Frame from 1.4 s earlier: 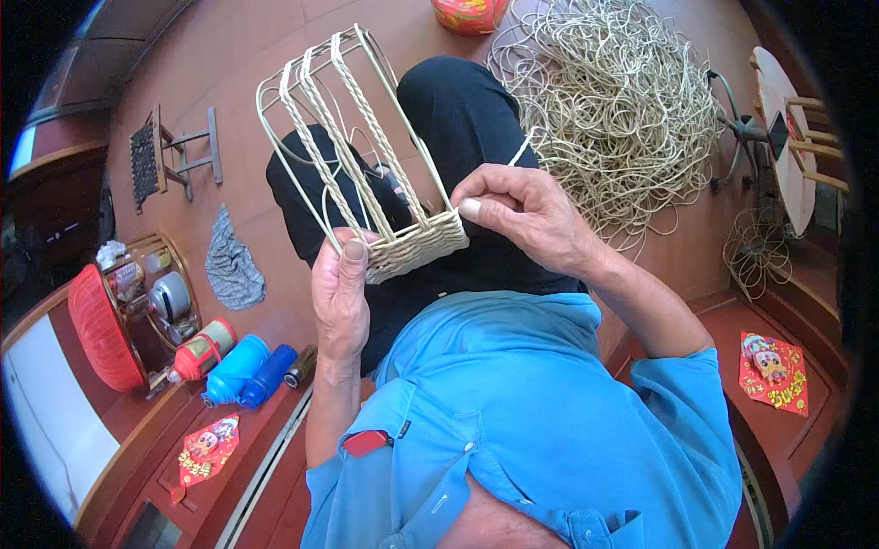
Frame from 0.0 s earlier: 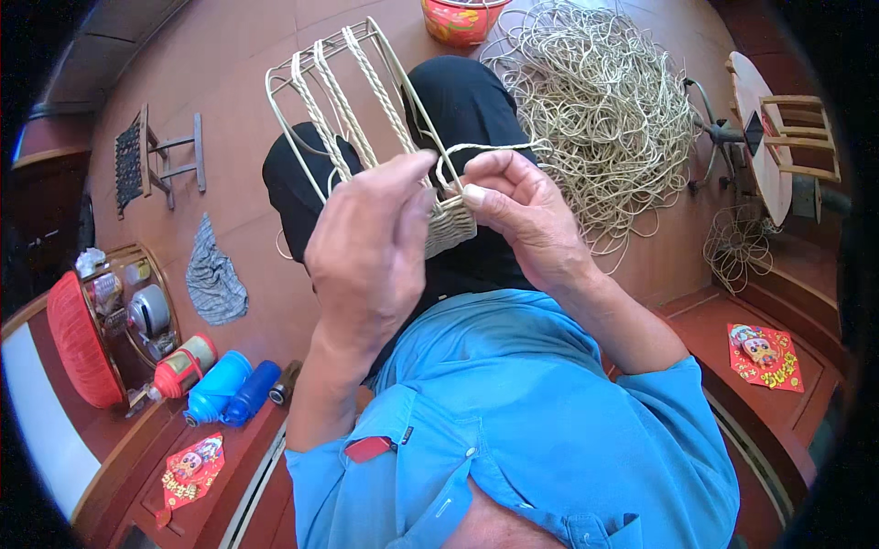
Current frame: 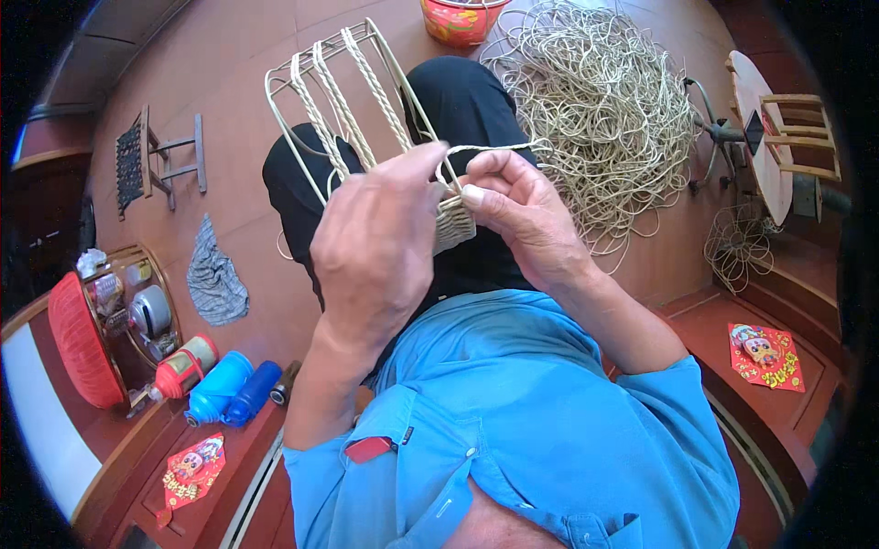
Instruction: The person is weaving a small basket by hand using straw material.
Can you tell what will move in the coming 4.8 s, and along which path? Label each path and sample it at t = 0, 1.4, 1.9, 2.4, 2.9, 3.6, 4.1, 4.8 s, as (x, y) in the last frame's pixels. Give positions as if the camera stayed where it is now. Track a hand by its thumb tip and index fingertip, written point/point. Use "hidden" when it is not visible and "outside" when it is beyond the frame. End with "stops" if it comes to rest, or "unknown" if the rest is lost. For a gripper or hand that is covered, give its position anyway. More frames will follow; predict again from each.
partly woven straw basket: (368, 144) (375, 156) (388, 161) (386, 161) stops
long twisted straw strand: (467, 147) (426, 186) (431, 154) (423, 145) (410, 161) (421, 161) (423, 161) (413, 162)
left hand: (427, 189)/(432, 148) (376, 219)/(372, 197) (373, 146)/(385, 133) (384, 153)/(375, 130) (376, 202)/(363, 175) (369, 223)/(359, 189) (365, 229)/(350, 186) (358, 227)/(346, 180)
right hand: (471, 189)/(468, 173) (464, 227)/(442, 208) (451, 233)/(432, 204) (446, 224)/(433, 204) (442, 227)/(429, 208) (438, 223)/(430, 199) (424, 230)/(428, 211) (436, 212)/(448, 166)

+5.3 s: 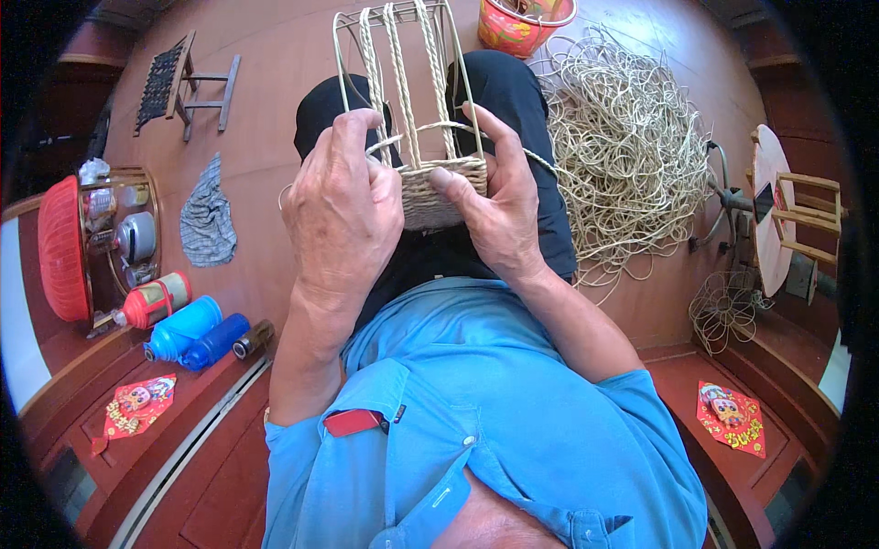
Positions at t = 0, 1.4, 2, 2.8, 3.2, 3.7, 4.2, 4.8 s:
partly woven straw basket: (411, 121) (413, 119) (415, 120) (403, 117) (403, 110) stops
long twisted straw strand: (439, 125) (384, 120) (345, 172) (358, 178) (280, 203) (266, 216) (309, 205) (299, 228)
left hand: (368, 171)/(371, 124) (355, 134)/(355, 112) (274, 177)/(300, 158) (317, 189)/(325, 179) (166, 197)/(163, 182) (174, 229)/(172, 234) (224, 192)/(229, 174) (251, 261)/(254, 284)
right hand: (436, 177)/(470, 107) (406, 205)/(399, 184) (407, 203)/(400, 185) (402, 217)/(396, 193) (400, 229)/(394, 199) (400, 229)/(393, 201) (406, 220)/(398, 198) (372, 233)/(392, 201)

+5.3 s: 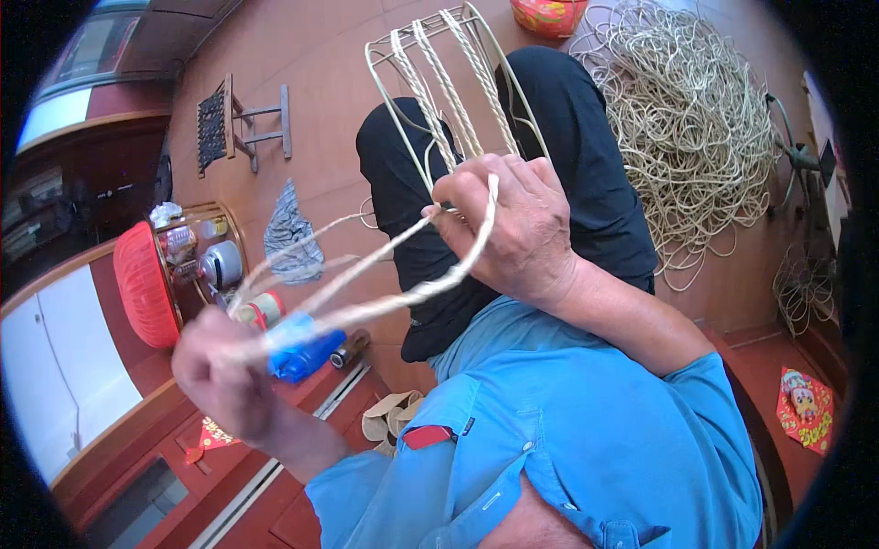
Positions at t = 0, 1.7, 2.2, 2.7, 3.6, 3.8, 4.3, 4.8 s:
partly woven straw basket: (453, 121) (472, 125) (459, 130) (464, 123) (459, 124) (459, 121) (464, 131) (465, 133)
long twisted straw strand: (350, 313) (345, 270) (448, 222) (351, 264) (396, 189) (391, 175) (400, 186) (411, 188)
left hand: (224, 343)/(242, 345) (240, 355)/(230, 344) (434, 228)/(429, 201) (245, 351)/(248, 353) (455, 215)/(454, 190) (460, 219)/(463, 193) (469, 214)/(466, 195) (468, 212)/(460, 190)
right hand: (438, 220)/(448, 206) (433, 219)/(445, 211) (453, 203)/(457, 196) (454, 201)/(457, 193) (454, 163)/(462, 149) (448, 160)/(455, 141) (468, 170)/(423, 103) (484, 188)/(474, 111)

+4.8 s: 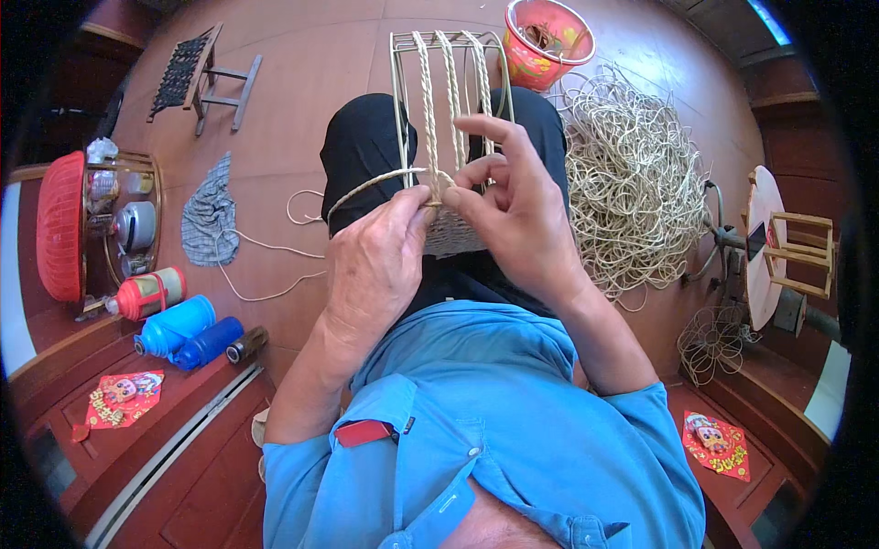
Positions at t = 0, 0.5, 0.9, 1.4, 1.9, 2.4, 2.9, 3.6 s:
long twisted straw strand: (382, 176) (543, 148) (540, 98) (525, 76) (531, 86) (530, 74) (533, 74) (526, 87)
left hand: (427, 214)/(424, 192) (464, 201)/(468, 189) (476, 187)/(470, 181) (477, 218)/(477, 198) (477, 216)/(478, 200) (477, 213)/(476, 198) stops
right hand: (455, 192)/(468, 123) (637, 150)/(628, 133) (588, 173)/(590, 148) (501, 184)/(491, 157) (501, 190)/(501, 157) (503, 184)/(509, 158) (506, 194)/(508, 166) (502, 192)/(512, 178)

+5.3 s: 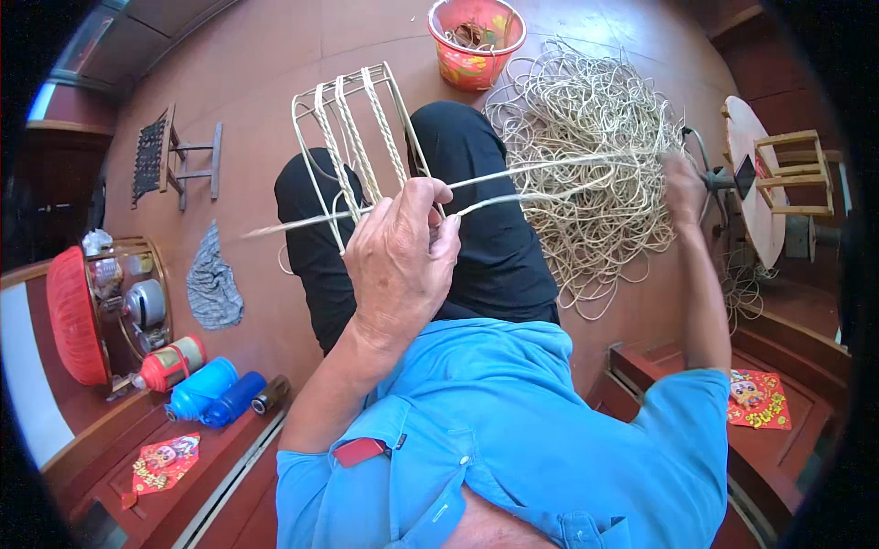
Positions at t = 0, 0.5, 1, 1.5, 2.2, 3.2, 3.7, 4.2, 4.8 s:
partly woven straw basket: (364, 162) (368, 163) (376, 164) (384, 161) (376, 160) (377, 161) (376, 174) (368, 177) (376, 176)
long twisted straw strand: (529, 167) (489, 190) (483, 189) (485, 189) (474, 175) (420, 223) (277, 222) (282, 240) (285, 236)
left hand: (450, 219)/(442, 198) (441, 224)/(436, 183) (396, 212)/(381, 168) (416, 236)/(419, 193) (398, 204)/(401, 142) (419, 228)/(393, 177) (87, 271)/(94, 252) (124, 327)/(131, 332) (130, 259)/(143, 262)
right hand: (666, 157)/(658, 153) (666, 209)/(664, 193) (444, 238)/(427, 212) (444, 224)/(423, 218) (435, 218)/(426, 183) (424, 239)/(442, 200) (432, 212)/(440, 201) (427, 214)/(438, 212) (435, 215)/(445, 210)

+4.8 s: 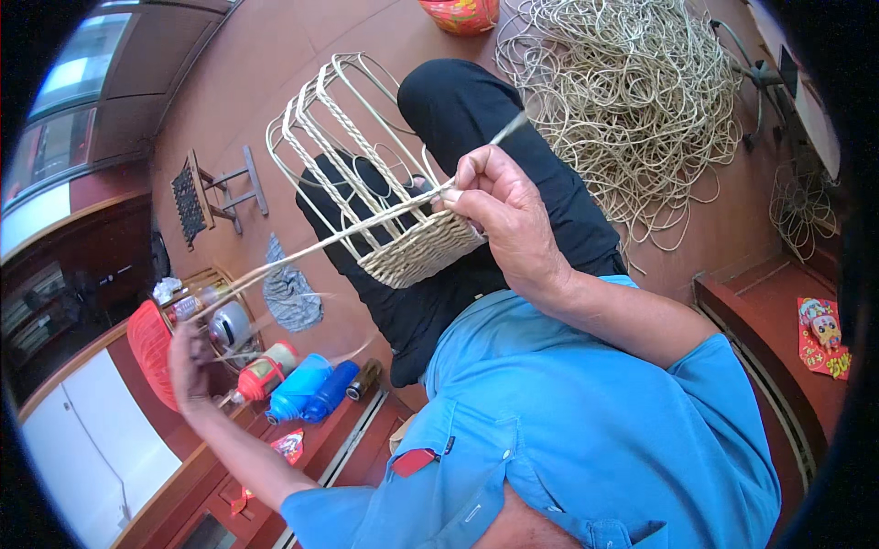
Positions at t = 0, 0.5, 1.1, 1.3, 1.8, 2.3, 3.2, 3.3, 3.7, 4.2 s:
long twisted straw strand: (323, 244) (373, 129) (436, 119) (432, 101) (441, 113) (442, 119) (419, 192) (418, 194) (355, 188) (409, 153)
right hand: (450, 196)/(459, 187) (457, 191)/(462, 178) (459, 194)/(461, 177) (457, 192)/(457, 177) (459, 192)/(450, 192) (454, 192)/(451, 186) (456, 219)/(458, 175) (459, 215)/(456, 173) (450, 241)/(416, 209) (452, 242)/(419, 211)

